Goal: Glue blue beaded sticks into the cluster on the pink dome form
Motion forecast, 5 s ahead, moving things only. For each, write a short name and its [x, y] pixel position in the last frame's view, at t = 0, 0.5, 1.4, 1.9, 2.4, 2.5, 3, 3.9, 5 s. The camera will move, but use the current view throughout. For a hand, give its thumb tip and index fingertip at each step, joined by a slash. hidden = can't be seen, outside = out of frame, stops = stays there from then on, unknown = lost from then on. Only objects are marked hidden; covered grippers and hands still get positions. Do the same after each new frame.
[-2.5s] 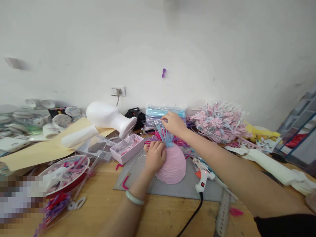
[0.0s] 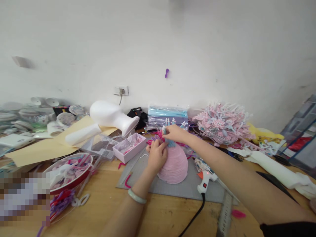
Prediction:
blue beaded sticks: hidden hidden hidden hidden hidden hidden hidden [233, 147] [178, 153]
left hand: [164, 148]/[169, 144] [164, 147]/[169, 146] [164, 148]/[169, 146] [164, 148]/[169, 144] [163, 148]/[169, 143] [163, 147]/[169, 143] [165, 150]/[170, 147] [162, 149]/[165, 142] [177, 147]/[181, 154]
right hand: [164, 136]/[164, 137] [169, 142]/[165, 145] [162, 134]/[162, 133] [158, 129]/[160, 126] [166, 128]/[165, 121] [170, 133]/[167, 129] [216, 149]/[213, 149] [235, 148]/[233, 150] [192, 161]/[189, 170]

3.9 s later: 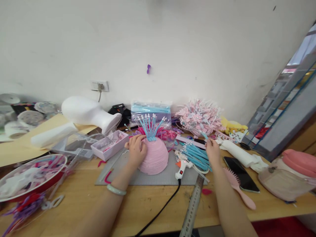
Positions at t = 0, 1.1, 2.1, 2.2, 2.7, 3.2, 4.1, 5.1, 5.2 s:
blue beaded sticks: [205, 137] [156, 145] [154, 159] [155, 159] [159, 144] [161, 147] [157, 146] [157, 151] [157, 151]
left hand: [142, 143]/[146, 137] [154, 139]/[159, 146] [168, 154]/[169, 160] [168, 153]/[169, 160] [161, 146]/[159, 152] [164, 147]/[162, 153] [161, 146]/[156, 153] [156, 140]/[156, 148] [155, 140]/[156, 146]
right hand: [207, 138]/[205, 139] [168, 152]/[166, 160] [169, 155]/[168, 156] [170, 155]/[168, 156] [165, 160]/[167, 165] [168, 154]/[167, 160] [166, 156]/[165, 162] [164, 159]/[166, 166] [164, 158]/[165, 165]

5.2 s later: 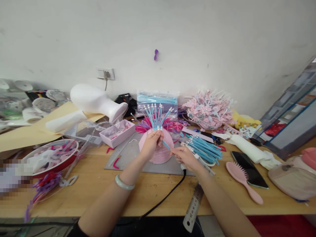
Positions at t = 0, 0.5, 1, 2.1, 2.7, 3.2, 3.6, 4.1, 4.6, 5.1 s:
blue beaded sticks: [164, 142] [165, 133] [163, 134] [166, 138] [163, 140] [163, 137] [169, 139] [178, 141] [182, 138] [183, 137]
left hand: [162, 130]/[162, 137] [170, 139]/[169, 144] [173, 140]/[170, 146] [164, 133]/[164, 132] [162, 133]/[160, 135] [173, 139]/[172, 147] [173, 140]/[173, 150] [178, 145]/[174, 157] [177, 146]/[171, 153] [178, 147]/[176, 155]
right hand: [170, 149]/[171, 156] [173, 146]/[170, 152] [174, 144]/[172, 151] [174, 147]/[171, 154] [172, 148]/[170, 156] [174, 145]/[175, 154] [175, 146]/[173, 145] [179, 142]/[179, 146] [177, 143]/[178, 150] [178, 143]/[180, 150]

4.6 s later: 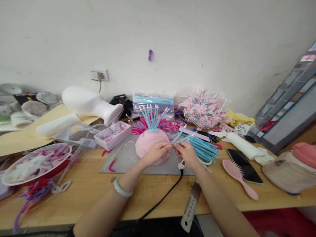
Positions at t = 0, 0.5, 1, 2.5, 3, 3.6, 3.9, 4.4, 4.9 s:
blue beaded sticks: [178, 138] [179, 137] [181, 136] [188, 148] [188, 150] [188, 148] [185, 141] [177, 137] [164, 135]
left hand: [173, 146]/[168, 153] [175, 147]/[173, 155] [176, 151]/[174, 157] [170, 146]/[171, 149] [170, 148]/[169, 152] [173, 149]/[172, 155] [179, 150]/[176, 157] [173, 148]/[173, 147] [169, 143]/[167, 149]
right hand: [173, 143]/[175, 150] [175, 143]/[177, 149] [178, 139]/[179, 144] [174, 146]/[174, 150] [174, 146]/[173, 150] [174, 146]/[173, 150] [174, 142]/[174, 147] [168, 148]/[174, 155] [166, 151]/[170, 158]

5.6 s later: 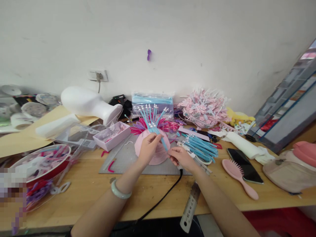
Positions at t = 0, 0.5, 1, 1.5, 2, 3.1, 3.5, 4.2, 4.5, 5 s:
blue beaded sticks: [159, 136] [159, 138] [152, 131] [137, 123] [138, 120] [141, 122] [141, 121] stops
left hand: [162, 135]/[162, 141] [158, 133]/[157, 140] [156, 133]/[156, 135] [142, 127]/[140, 133] [144, 123]/[142, 131] [147, 129]/[146, 133] [147, 129]/[148, 131] [145, 127]/[146, 127] [145, 125]/[147, 124] [145, 124]/[145, 124]
right hand: [167, 152]/[170, 158] [168, 152]/[171, 158] [160, 148]/[163, 155] [146, 141]/[145, 144] [152, 138]/[149, 134] [149, 138]/[148, 134] stops

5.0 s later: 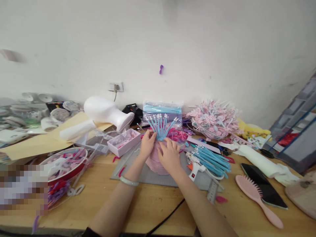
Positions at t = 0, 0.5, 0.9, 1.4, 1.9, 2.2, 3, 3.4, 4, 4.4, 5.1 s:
blue beaded sticks: [154, 128] [153, 127] [154, 128] [153, 127] [154, 127] [153, 127] [151, 128] [138, 133] [140, 139] [135, 138] [140, 138]
white hot glue gun: [195, 167] [195, 167] [195, 167] [195, 167] [195, 167] [195, 167] [195, 167] [194, 165] [193, 145] [180, 128] [164, 132]
left hand: [155, 133]/[156, 133] [157, 134]/[157, 135] [157, 135]/[157, 136] [158, 135]/[157, 137] [158, 135]/[156, 137] [157, 135]/[156, 138] [157, 136]/[156, 138] [147, 137]/[147, 140] [147, 141]/[146, 144] stops
right hand: [159, 149]/[158, 142] [159, 149]/[158, 142] [159, 149]/[158, 142] [159, 149]/[158, 142] [158, 149]/[158, 142] [158, 149]/[159, 142] [167, 144]/[167, 139] [190, 164]/[196, 177] [191, 148]/[192, 153] [175, 134]/[177, 134] [166, 142]/[173, 148]

